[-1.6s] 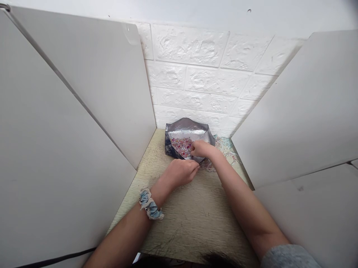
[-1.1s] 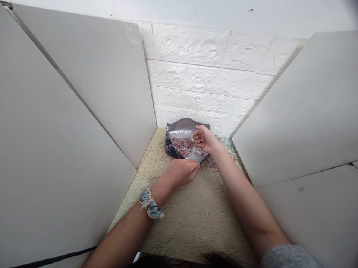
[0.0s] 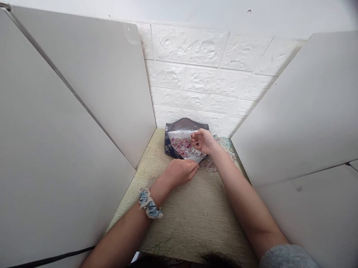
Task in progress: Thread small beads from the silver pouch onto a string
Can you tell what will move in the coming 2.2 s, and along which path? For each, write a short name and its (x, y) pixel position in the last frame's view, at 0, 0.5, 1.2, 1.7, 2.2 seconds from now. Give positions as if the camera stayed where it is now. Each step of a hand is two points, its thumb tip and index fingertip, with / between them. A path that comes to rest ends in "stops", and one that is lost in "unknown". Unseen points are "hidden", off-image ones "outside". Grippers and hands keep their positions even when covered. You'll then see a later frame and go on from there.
right hand: (195, 135)/(194, 138) (189, 154)/(187, 156) (192, 136)/(193, 139) (184, 143)/(189, 148) (187, 149)/(187, 153)

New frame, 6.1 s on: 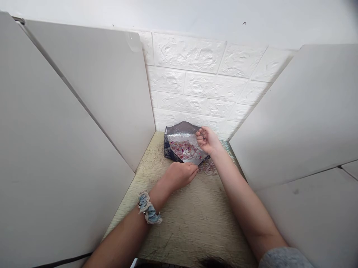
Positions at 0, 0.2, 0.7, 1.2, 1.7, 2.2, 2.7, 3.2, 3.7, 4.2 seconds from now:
small beads: (204, 138) hidden hidden hidden hidden hidden (197, 153) (195, 156) stops
left hand: (198, 171)/(194, 173) (197, 171)/(194, 172) (197, 170)/(194, 171) (196, 170)/(195, 171) (197, 171)/(195, 171) (190, 154)/(191, 159) (189, 156)/(192, 161) (193, 157)/(194, 164) stops
right hand: (201, 127)/(201, 131) (191, 138)/(192, 143) (197, 147)/(193, 148) (195, 146)/(194, 149) (194, 148)/(192, 150) (193, 140)/(194, 142) (198, 154)/(198, 155) stops

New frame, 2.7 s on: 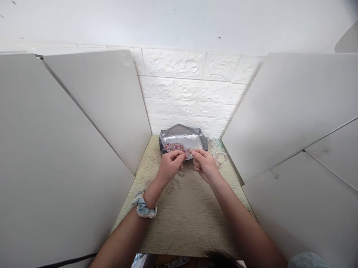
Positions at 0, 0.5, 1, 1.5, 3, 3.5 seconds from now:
right hand: (191, 152)/(192, 153) (191, 154)/(190, 155) (191, 153)/(191, 155) (191, 153)/(190, 155) (189, 157)/(191, 161) (236, 111)/(237, 122)

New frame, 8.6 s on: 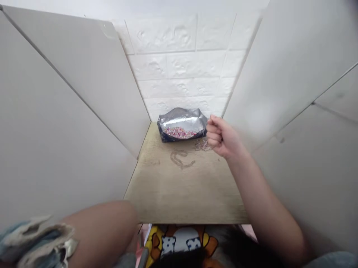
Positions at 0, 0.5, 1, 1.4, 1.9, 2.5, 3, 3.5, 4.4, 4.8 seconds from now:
thin beaded string: (182, 159) (181, 159) (188, 163) (183, 159) (184, 159) (184, 159) (184, 160) (185, 159) (186, 163) (186, 163)
small beads: hidden hidden hidden hidden hidden (204, 144) (202, 146) (201, 141) (200, 131) (200, 131)
right hand: (208, 115)/(209, 124) (203, 119)/(203, 127) (192, 130)/(195, 138) (195, 131)/(198, 137) (197, 129)/(200, 136) (201, 137)/(197, 130) (197, 134)/(202, 139) (204, 129)/(205, 137) (203, 126)/(198, 131) (203, 127)/(199, 130)

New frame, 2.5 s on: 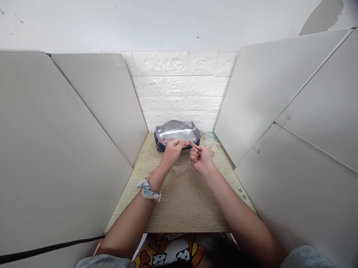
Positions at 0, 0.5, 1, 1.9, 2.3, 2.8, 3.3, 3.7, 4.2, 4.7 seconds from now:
small beads: (198, 154) (196, 156) (195, 151) (194, 143) (194, 143) (193, 141) (193, 142) hidden hidden hidden
left hand: (185, 140)/(186, 147) (186, 142)/(185, 149) (189, 144)/(190, 150) (192, 147)/(194, 151) (192, 146)/(193, 152) (192, 145)/(192, 153) (191, 145)/(192, 152) (191, 145)/(188, 156) (185, 136)/(177, 149) (190, 147)/(185, 151)
right hand: (195, 148)/(191, 141) (191, 145)/(196, 150) (197, 141)/(199, 148) (196, 139)/(192, 143) (197, 139)/(193, 142) (195, 140)/(192, 143) (194, 139)/(191, 144) (193, 139)/(190, 144) (187, 135)/(186, 143) (196, 135)/(194, 143)

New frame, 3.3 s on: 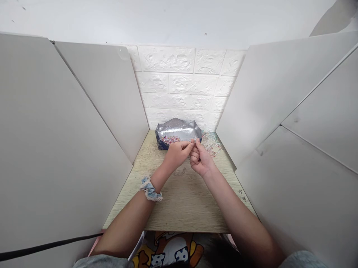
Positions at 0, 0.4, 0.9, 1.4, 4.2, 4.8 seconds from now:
left hand: (193, 145)/(194, 151) (193, 145)/(190, 155) (188, 135)/(179, 147) (192, 146)/(187, 150) (189, 139)/(193, 140) (192, 145)/(189, 152)
right hand: (196, 138)/(193, 143) (196, 138)/(192, 143) (190, 133)/(188, 141) (199, 134)/(196, 142) (195, 138)/(191, 144) (192, 140)/(189, 146)

